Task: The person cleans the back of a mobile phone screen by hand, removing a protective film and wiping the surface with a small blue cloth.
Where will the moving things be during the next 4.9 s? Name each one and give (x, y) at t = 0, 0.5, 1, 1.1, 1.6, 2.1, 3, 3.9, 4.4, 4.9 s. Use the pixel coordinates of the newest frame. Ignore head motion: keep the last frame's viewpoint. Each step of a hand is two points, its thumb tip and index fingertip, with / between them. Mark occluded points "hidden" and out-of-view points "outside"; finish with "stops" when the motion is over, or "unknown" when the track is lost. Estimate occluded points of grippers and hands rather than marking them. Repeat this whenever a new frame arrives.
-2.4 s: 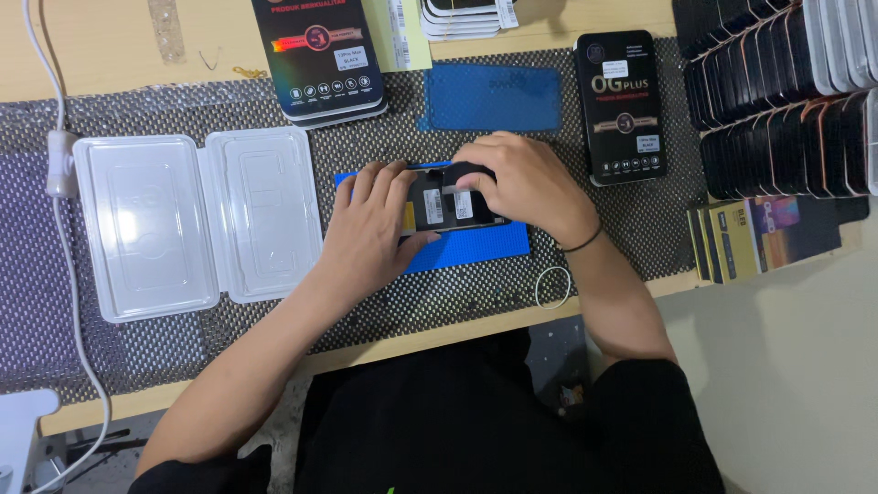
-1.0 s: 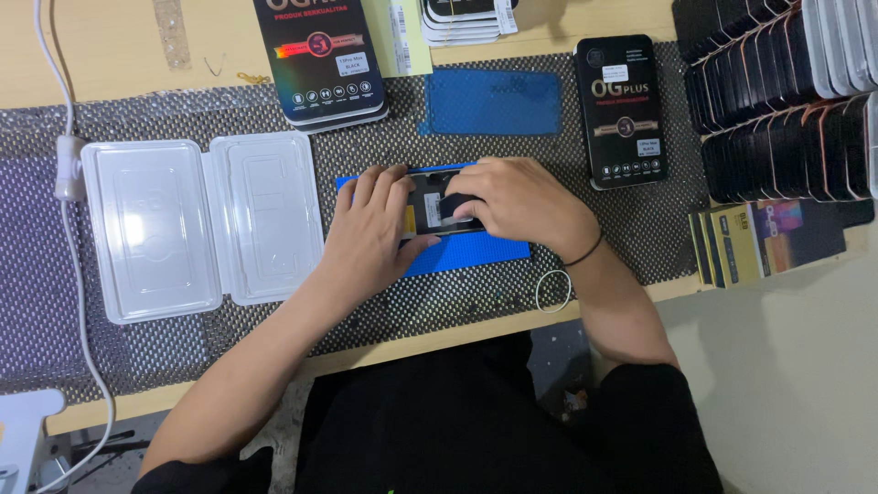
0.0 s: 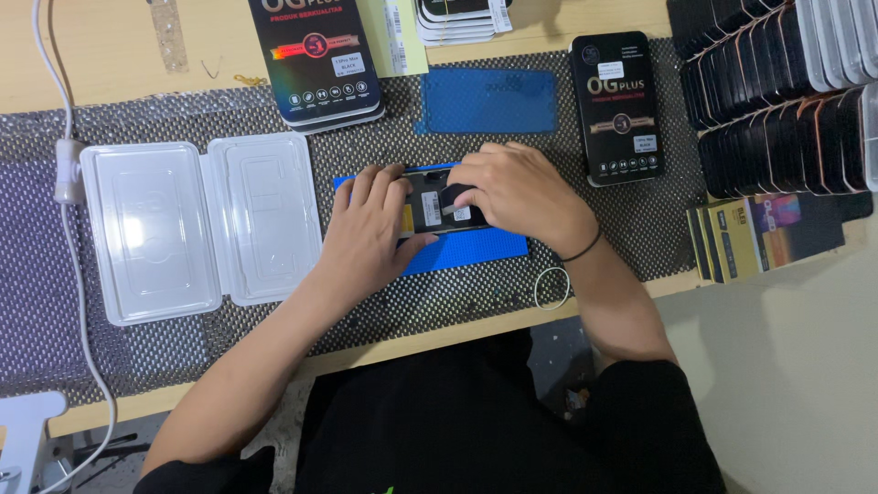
small dark scraper tool: (454, 196) (464, 204) (459, 191) (460, 201) (460, 193) (448, 206) (453, 214) (432, 216) stops
left hand: (429, 242)/(406, 195) (430, 242)/(404, 198) (430, 241)/(404, 199) (430, 241)/(403, 199) (429, 242)/(404, 199) (428, 242)/(404, 197) (428, 243)/(403, 198) (415, 246)/(402, 196) (414, 249)/(399, 201) (399, 250)/(400, 194)
right hand: (450, 203)/(462, 197) (462, 213)/(474, 208) (454, 195)/(467, 191) (455, 208)/(467, 201) (455, 200)/(469, 195) (447, 214)/(456, 205) (449, 221)/(465, 212) (431, 221)/(442, 214) stops

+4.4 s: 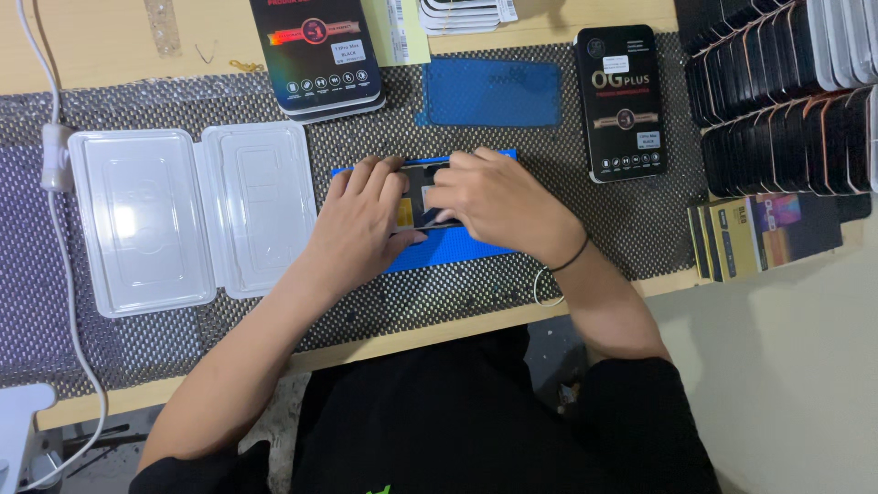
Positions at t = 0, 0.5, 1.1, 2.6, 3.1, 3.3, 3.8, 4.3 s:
small dark scraper tool: (434, 214) (436, 212) (422, 212) (430, 193) (429, 201) (426, 185) (425, 199) (424, 200)
right hand: (433, 217)/(443, 211) (435, 216)/(447, 209) (417, 209)/(429, 209) (429, 196)/(437, 191) (428, 205)/(435, 197) (430, 190)/(429, 181) (428, 201)/(435, 200) (430, 195)/(431, 201)

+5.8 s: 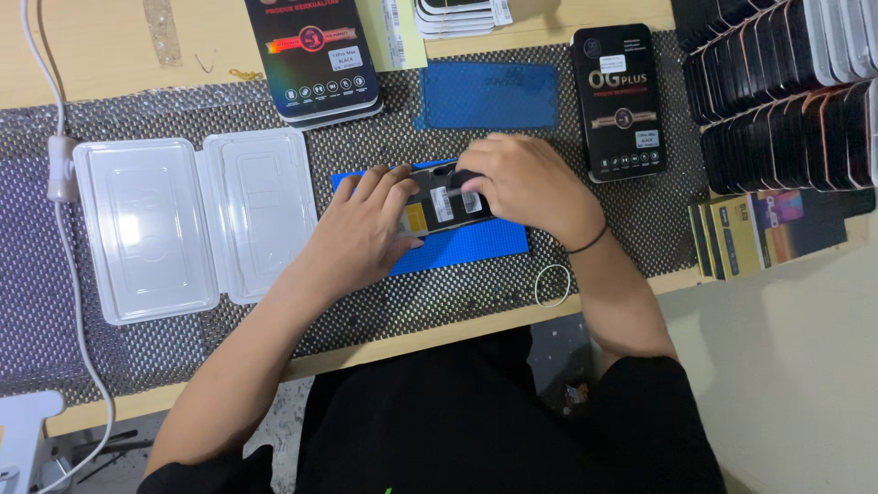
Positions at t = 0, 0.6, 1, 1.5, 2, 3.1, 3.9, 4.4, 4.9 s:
small dark scraper tool: (465, 178) (460, 175) (467, 173) (469, 177) (468, 166) (469, 172) (449, 172) (450, 181) (443, 184)

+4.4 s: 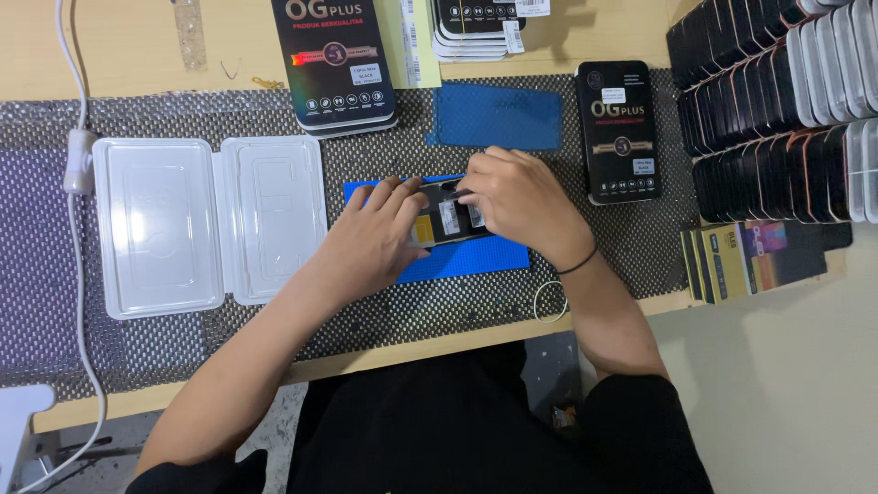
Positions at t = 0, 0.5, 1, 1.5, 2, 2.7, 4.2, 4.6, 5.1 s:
small dark scraper tool: (461, 195) (454, 197) (449, 198) (444, 198) (451, 206) (455, 211) (449, 193) (447, 190) (441, 192)
right hand: (458, 196)/(467, 196) (456, 197)/(462, 202) (454, 195)/(457, 203) (455, 193)/(457, 206) (458, 207)/(464, 215) (460, 208)/(467, 220) (456, 200)/(468, 208) (455, 193)/(463, 201) (457, 193)/(456, 206)

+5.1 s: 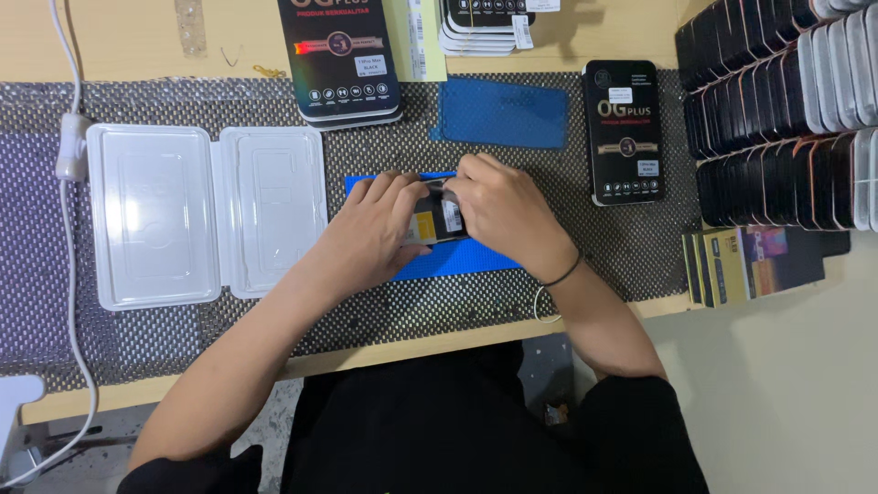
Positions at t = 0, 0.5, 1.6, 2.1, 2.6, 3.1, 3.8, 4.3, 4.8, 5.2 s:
small dark scraper tool: (446, 188) (448, 194) (442, 200) (443, 197) (440, 205) (437, 198) (431, 200) (430, 210) (425, 198) (423, 194)
right hand: (461, 190)/(460, 202) (461, 192)/(460, 207) (453, 194)/(451, 205) (447, 191)/(451, 205) (445, 197)/(447, 214) (447, 187)/(447, 204) (444, 192)/(443, 209) (442, 205)/(443, 222) (443, 191)/(438, 208) (437, 190)/(438, 205)

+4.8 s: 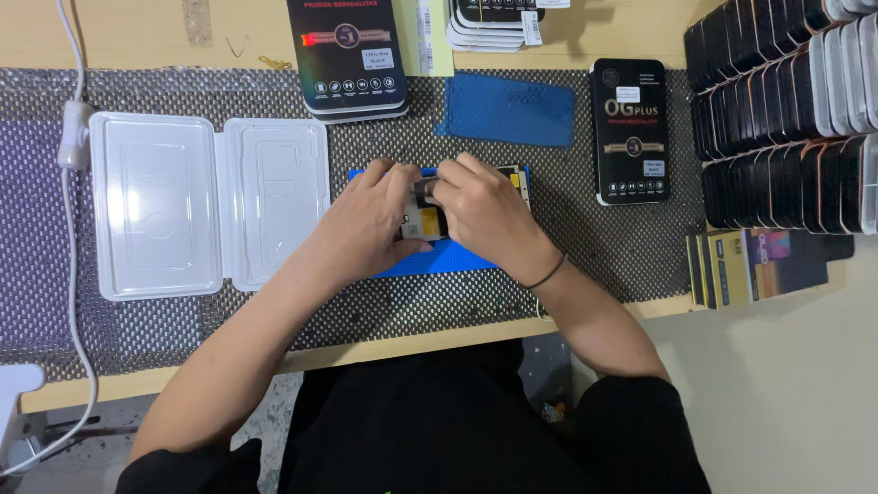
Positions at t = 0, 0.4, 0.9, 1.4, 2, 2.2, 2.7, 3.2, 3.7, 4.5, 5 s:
small dark scraper tool: (431, 193) (430, 189) (435, 188) (442, 194) (449, 195) (443, 189) (436, 187) (454, 196) (451, 187) (485, 183) (535, 158)
right hand: (449, 187)/(443, 204) (444, 186)/(444, 200) (454, 188)/(450, 198) (455, 193)/(451, 203) (460, 195)/(455, 202) (459, 190)/(451, 198) (448, 187)/(446, 198) (462, 198)/(469, 207) (459, 187)/(462, 200) (474, 180)/(481, 188) (512, 170)/(510, 117)

